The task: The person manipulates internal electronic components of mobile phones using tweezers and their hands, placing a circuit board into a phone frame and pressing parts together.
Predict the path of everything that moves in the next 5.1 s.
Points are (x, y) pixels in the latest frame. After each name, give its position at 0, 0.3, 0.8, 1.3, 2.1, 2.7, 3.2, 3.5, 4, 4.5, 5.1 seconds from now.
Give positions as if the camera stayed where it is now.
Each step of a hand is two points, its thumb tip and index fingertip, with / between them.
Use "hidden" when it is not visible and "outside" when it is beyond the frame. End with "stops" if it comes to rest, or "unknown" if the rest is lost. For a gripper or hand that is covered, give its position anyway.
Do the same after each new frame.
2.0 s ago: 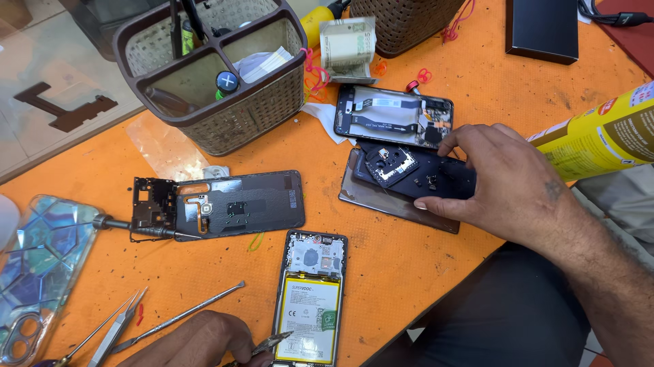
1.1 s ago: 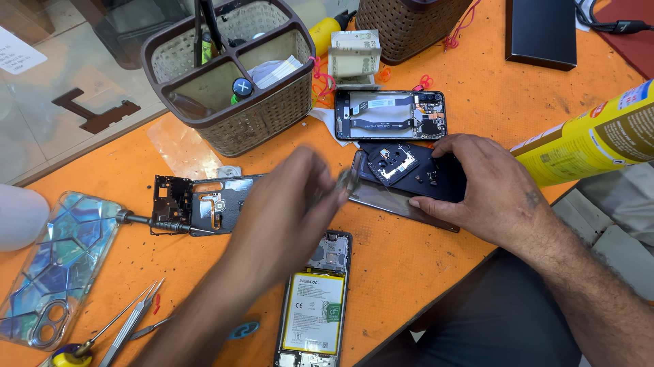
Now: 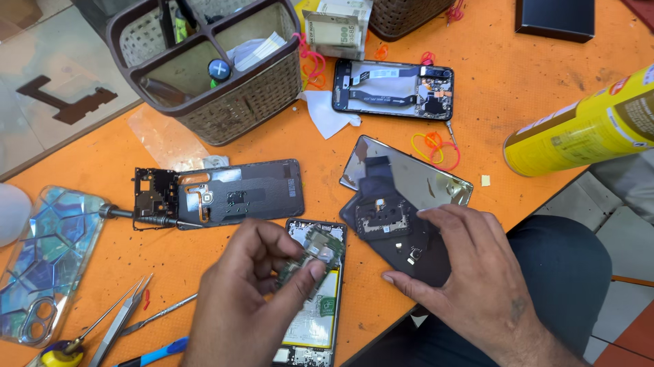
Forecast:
green circuit board: (312, 260) (324, 272) (321, 298) hidden hidden hidden (296, 311) (292, 315) (304, 301) (343, 295) (354, 298)
square main camera module: (412, 259) (408, 259) (404, 264) (405, 263) (407, 261) (384, 262) (273, 312) (266, 331) (261, 336) (326, 316) (337, 310)
left hand: (315, 267)/(291, 253) (321, 297)/(304, 268) (323, 317)/(313, 290) (378, 295)/(362, 266) (396, 257)/(385, 230) (375, 262)/(359, 232) (258, 321)/(249, 302) (252, 343)/(243, 327) (251, 354)/(239, 336) (313, 328)/(291, 314) (319, 311)/(302, 294)
right hand: (392, 277)/(426, 211) (412, 283)/(417, 232) (417, 279)/(410, 259) (401, 268)/(402, 251) (418, 274)/(412, 244) (415, 269)/(415, 252) (365, 314)/(364, 267) (309, 347)/(295, 285) (315, 317)/(313, 293) (354, 314)/(349, 275) (359, 312)/(344, 293)

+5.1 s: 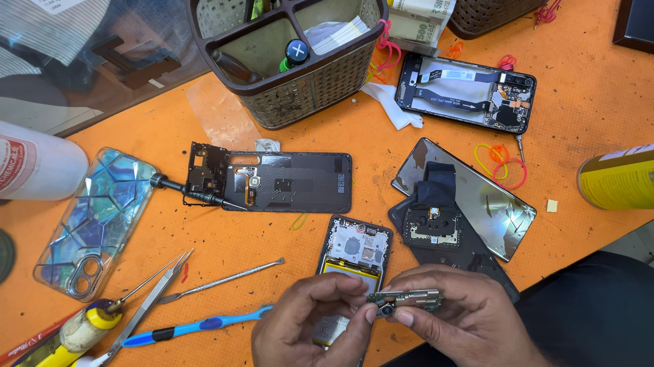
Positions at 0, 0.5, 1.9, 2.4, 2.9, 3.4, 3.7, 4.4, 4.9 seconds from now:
green circuit board: (405, 300) (404, 298) (411, 306) (413, 311) (414, 320) (418, 330) (409, 318) (501, 325) (494, 305)
square main camera module: (386, 309) (387, 307) (392, 311) (395, 316) hidden hidden hidden (491, 315) (482, 295)
left hand: (367, 306)/(351, 286) (373, 313)/(369, 284) (377, 318)/(367, 299) (381, 319)/(368, 305) (384, 325)/(375, 312) (382, 330)/(376, 319) (378, 323)/(364, 313) (464, 282)/(453, 269) (443, 274)/(444, 259)
right hand: (407, 315)/(393, 293) (400, 311)/(387, 292) (409, 323)/(405, 296) (411, 326)/(405, 302) (417, 329)/(404, 307) (412, 338)/(404, 317) (420, 331)/(409, 307) (520, 335)/(514, 308) (519, 318)/(503, 287)

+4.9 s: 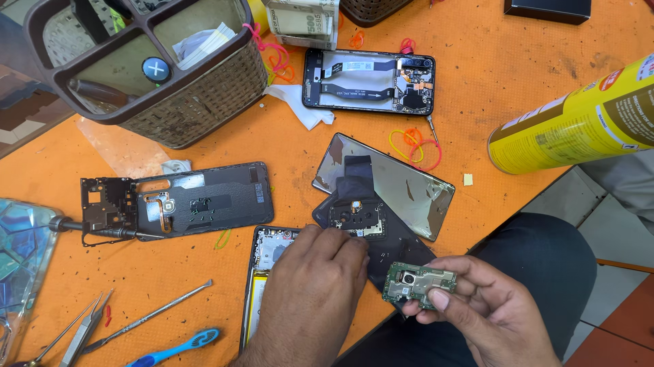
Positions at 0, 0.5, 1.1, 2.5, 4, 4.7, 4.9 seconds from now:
green circuit board: (419, 286) (412, 283) (382, 295) (363, 305) (350, 306) (366, 308) (366, 309)
square main camera module: (408, 278) (402, 275) (371, 286) (349, 297) (335, 303) (352, 308) (352, 311)
left hand: (357, 270)/(357, 254) (350, 266)/(339, 257) (321, 322)/(316, 311) (324, 325)/(318, 308) (310, 324)/(303, 308) (322, 328)/(314, 313) (323, 329)/(315, 314)
right hand: (441, 295)/(426, 266) (432, 293)/(419, 260) (397, 304)/(390, 274) (383, 301)/(371, 279) (377, 315)/(362, 271) (371, 311)/(368, 280) (372, 311)/(368, 280)

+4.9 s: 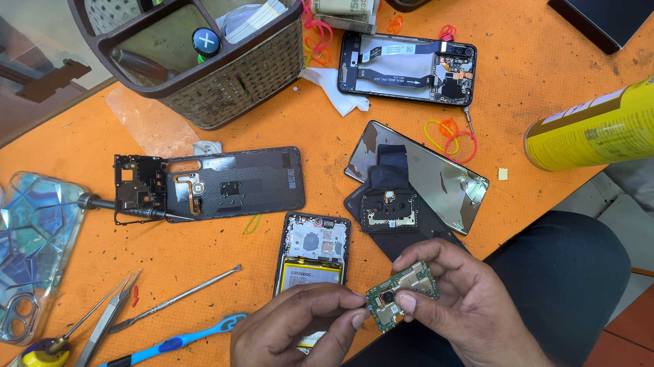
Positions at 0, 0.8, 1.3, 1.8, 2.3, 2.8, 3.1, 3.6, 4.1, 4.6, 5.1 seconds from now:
green circuit board: (402, 296) (396, 295) (443, 266) (496, 240) (509, 245) (496, 242) (482, 234) (425, 242) (393, 268) (389, 279) (388, 287)
square main camera module: (387, 298) (379, 295) (428, 269) (480, 249) (492, 252) (477, 238) (463, 230) (405, 239) hidden hidden hidden
left hand: (359, 313)/(352, 299) (355, 310)/(350, 296) (354, 311)/(349, 292) (369, 302)/(369, 281) (430, 254)/(442, 223) (435, 254)/(433, 249) (411, 262)/(407, 253) (377, 295)/(384, 280) (395, 300)/(401, 294) (382, 287)/(385, 295) (380, 294)/(380, 302)
right hand: (405, 299)/(399, 268) (415, 299)/(394, 258) (465, 264)/(448, 226) (528, 239)/(515, 210) (540, 245)/(528, 218) (530, 249)/(508, 217) (517, 242)/(497, 212) (457, 258)/(441, 219) (426, 285)/(423, 256) (416, 294)/(424, 272) (409, 294)/(421, 274)

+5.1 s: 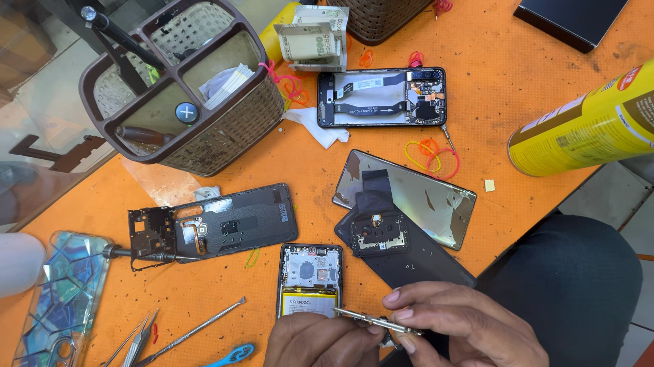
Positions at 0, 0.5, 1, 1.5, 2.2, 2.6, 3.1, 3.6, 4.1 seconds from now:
green circuit board: (378, 322) (378, 325) (374, 328) (374, 331) (362, 345) (348, 313) (328, 300) (330, 285) (322, 285)
tiny black camera module with flex: (385, 319) (382, 320) (380, 319) (375, 319) hidden hidden (367, 321) (367, 321) (354, 319)
left hand: (376, 328)/(372, 338) (374, 325)/(369, 337) (369, 314)/(350, 329) (365, 330)/(345, 301) (370, 343)/(360, 315) (356, 329)/(343, 293) (339, 313)/(316, 283) (315, 297)/(305, 255) (265, 307)/(297, 253)
right hand: (398, 328)/(404, 309) (397, 331)/(403, 313) (395, 336)/(400, 317) (397, 334)/(394, 316) (395, 346)/(389, 322) (427, 303)/(396, 280) (477, 280)/(453, 261) (412, 319)/(409, 299) (385, 343)/(362, 321)

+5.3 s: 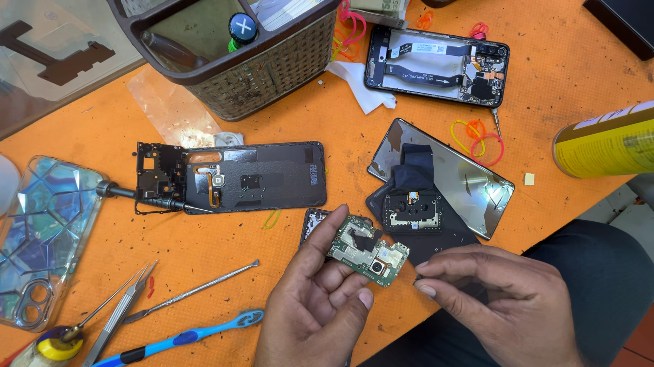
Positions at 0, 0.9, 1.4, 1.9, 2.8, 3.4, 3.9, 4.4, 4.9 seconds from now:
green circuit board: (368, 251) (376, 259) (380, 261) (381, 263) (385, 275) (386, 267) (396, 269) (402, 274) (406, 278)
square main camera module: (377, 267) (384, 277) (387, 281) (388, 282) (394, 291) (396, 280) (405, 283) (413, 286) hidden
tiny black camera module with flex: (420, 276) (421, 276) (426, 272) (428, 271) (428, 271) (424, 275) (386, 281) (387, 283) hidden
left hand: (364, 294)/(342, 213) (374, 293)/(353, 216) (377, 295)/(358, 218) (377, 298)/(357, 218) (363, 298)/(359, 230) (377, 293)/(361, 224) (390, 301)/(369, 238) (391, 303)/(370, 242) (398, 306)/(379, 249)
right hand: (430, 289)/(428, 270) (433, 289)/(434, 272) (438, 283)/(438, 264) (439, 282)/(441, 264) (442, 280)/(439, 265) (436, 286)/(438, 267) (388, 291)/(405, 272) (429, 287)/(446, 217) (420, 295)/(408, 252)

